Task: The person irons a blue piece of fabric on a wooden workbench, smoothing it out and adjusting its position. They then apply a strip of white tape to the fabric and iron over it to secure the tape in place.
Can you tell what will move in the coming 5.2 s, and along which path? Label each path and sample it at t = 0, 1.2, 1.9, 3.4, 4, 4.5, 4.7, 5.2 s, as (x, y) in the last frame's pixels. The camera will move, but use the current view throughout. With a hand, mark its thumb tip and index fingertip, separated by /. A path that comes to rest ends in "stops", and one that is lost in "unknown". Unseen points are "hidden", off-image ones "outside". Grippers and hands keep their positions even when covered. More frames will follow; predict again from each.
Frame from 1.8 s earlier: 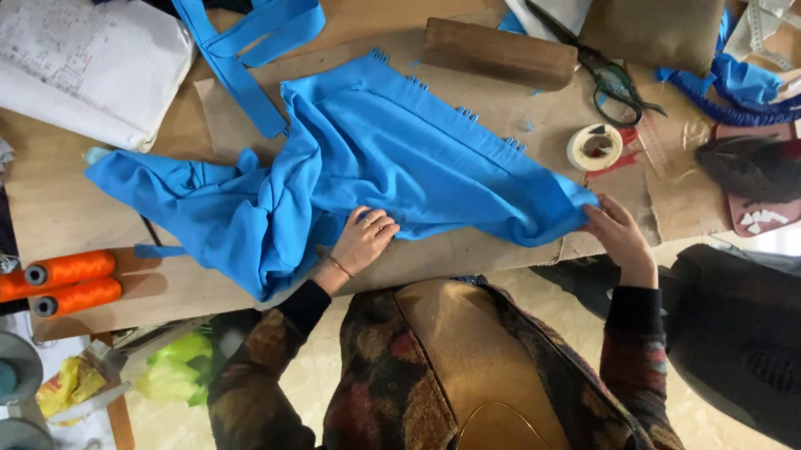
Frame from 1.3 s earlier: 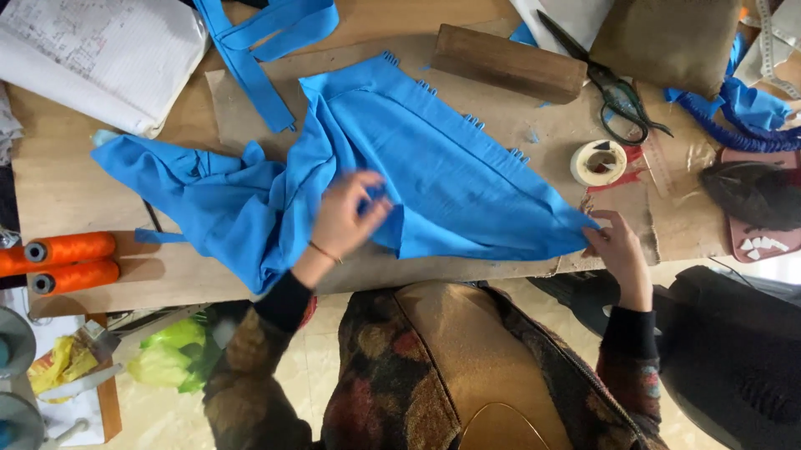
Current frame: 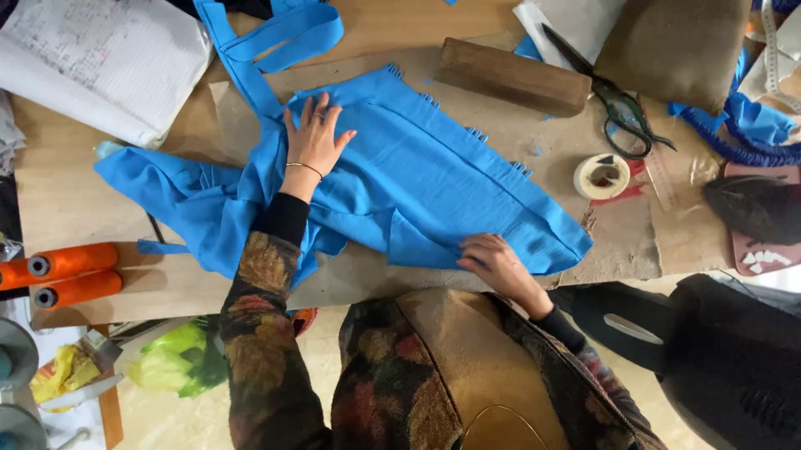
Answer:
left hand: (356, 132)/(342, 107) (493, 267)/(486, 269) (518, 292)/(514, 288) (413, 82)/(419, 88) (377, 101)/(369, 68) (338, 107)/(306, 80) (384, 124)/(366, 89) (507, 206)/(508, 179)
right hand: (456, 262)/(464, 260) (570, 222)/(581, 219) (576, 228)/(586, 210) (549, 198)/(556, 201) (534, 238)/(549, 202) (547, 248)/(565, 212) (559, 240)/(577, 208) (570, 195)/(589, 182)

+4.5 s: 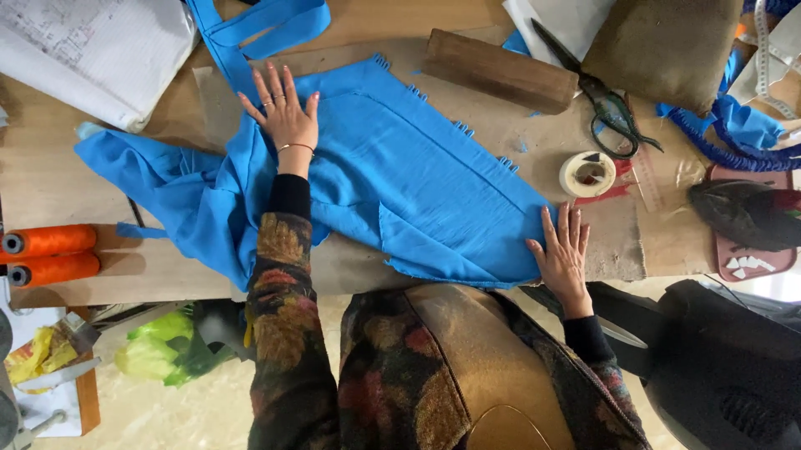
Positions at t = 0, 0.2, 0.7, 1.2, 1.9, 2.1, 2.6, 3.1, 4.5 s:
roll of white tape: (587, 174) (587, 174) (583, 166) (485, 180) (494, 207) (495, 209) (451, 224) (398, 187) (287, 195)
translucent white tape strip: hidden hidden hidden hidden hidden hidden (510, 211) (454, 216) (437, 160)
left hand: (322, 93)/(290, 64) (368, 111)/(350, 76) (488, 198)/(490, 171) (475, 196)/(478, 199) (485, 217)/(489, 223) (490, 229)/(491, 223) (475, 233)/(467, 199) (428, 193)/(428, 200) (409, 141)/(405, 139)
right hand: (528, 242)/(546, 206) (539, 233)/(557, 202) (552, 189)/(570, 176) (554, 199)/(552, 171) (613, 191)/(614, 185) (646, 206)/(653, 165) (552, 190)/(544, 202) (485, 202)/(481, 212) (466, 177)/(467, 170)

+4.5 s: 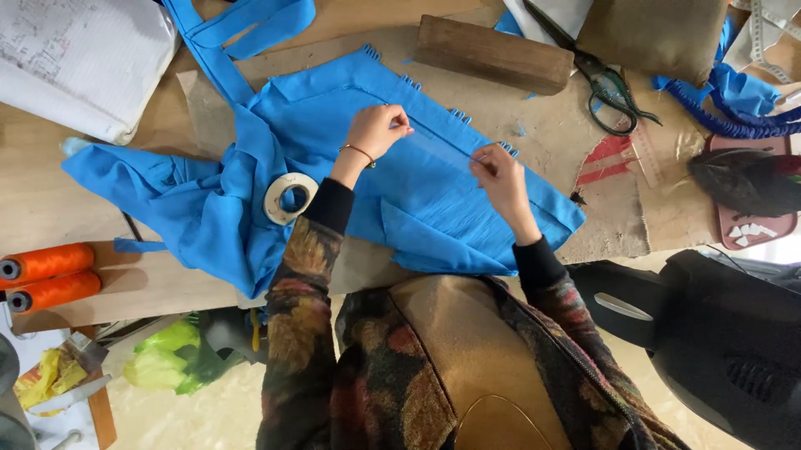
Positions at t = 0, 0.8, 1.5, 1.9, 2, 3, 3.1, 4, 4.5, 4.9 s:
translucent white tape strip: (441, 149) (438, 144) (432, 142) (428, 137) (429, 138) (436, 129) (437, 128) (442, 132) hidden hidden
left hand: (410, 132)/(406, 129) (397, 95)/(398, 106) (374, 91)/(370, 94) (374, 108)/(368, 99) (374, 107)/(366, 105) (382, 98)/(377, 98) (381, 95)/(379, 96) (379, 94)/(371, 82) (356, 84)/(348, 78) (335, 87)/(349, 73)
right hand: (473, 164)/(473, 157) (484, 160)/(479, 147) (492, 152)/(483, 155) (480, 170)/(485, 169) (481, 169)/(485, 169) (486, 163)/(491, 164) (488, 159)/(490, 159) (504, 161)/(499, 144) (490, 173)/(495, 161) (470, 173)/(474, 147)

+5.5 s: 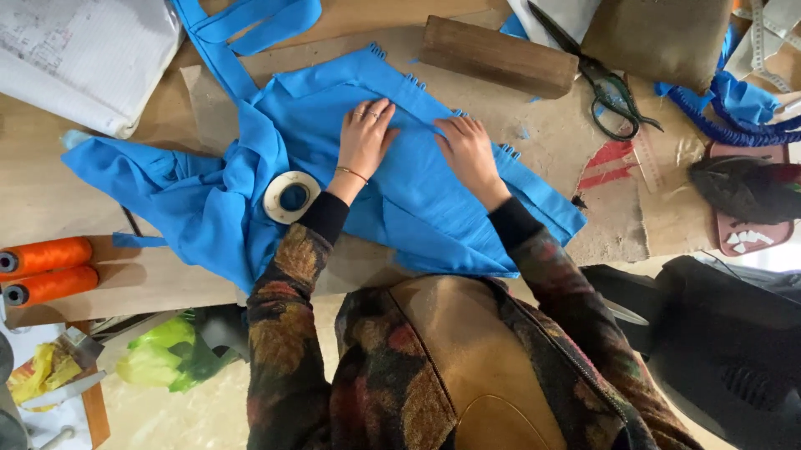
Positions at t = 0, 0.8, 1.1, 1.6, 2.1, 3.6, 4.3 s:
left hand: (396, 127)/(393, 106) (411, 135)/(399, 99) (417, 134)/(402, 99) (420, 136)/(407, 106) (405, 127)/(395, 88) (511, 216)/(522, 180) (417, 225)/(391, 196)
right hand: (434, 136)/(433, 122) (412, 94)/(412, 93) (414, 94)/(413, 93) (413, 97)/(411, 96) (460, 181)/(475, 139) (615, 247)/(629, 217) (758, 188)/(773, 175)

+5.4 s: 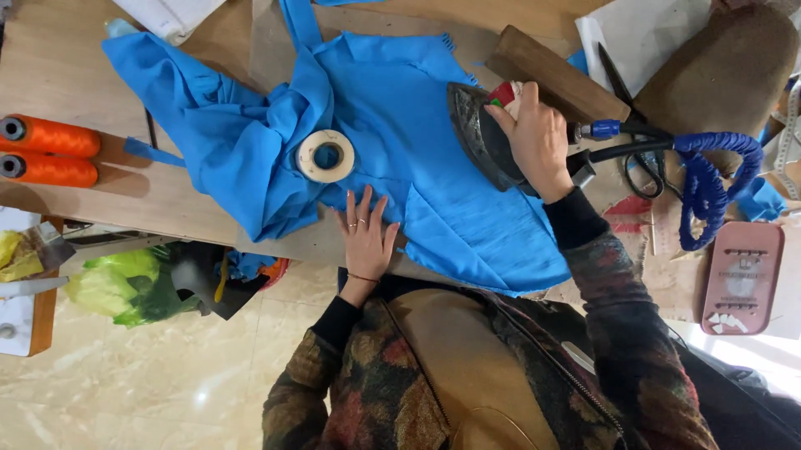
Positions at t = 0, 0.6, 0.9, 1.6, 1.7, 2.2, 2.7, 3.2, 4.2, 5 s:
steam iron with red handle: (501, 135) (461, 85) (441, 71) (418, 69) (417, 69) (413, 72) (413, 74) (420, 79) (508, 146) (517, 158)
right hand: (489, 107)/(521, 100) (447, 36)/(477, 30) (421, 27)/(448, 5) (385, 36)/(400, 6) (385, 35)/(398, 4) (385, 32)/(403, 8) (384, 36)/(397, 10) (391, 36)/(411, 17) (496, 106)/(523, 99) (507, 128)/(538, 119)

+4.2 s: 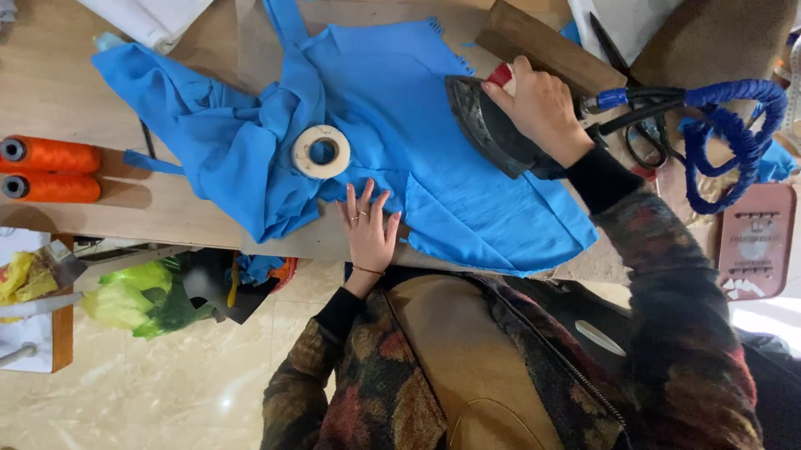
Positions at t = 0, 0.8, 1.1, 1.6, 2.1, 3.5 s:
steam iron with red handle: (503, 125) (514, 136) (508, 134) (500, 131) (439, 73) (516, 166)
right hand: (488, 86)/(515, 76) (501, 107)/(532, 94) (491, 114)/(526, 94) (488, 94)/(512, 90) (412, 30)/(429, 8) (497, 150)/(518, 132)

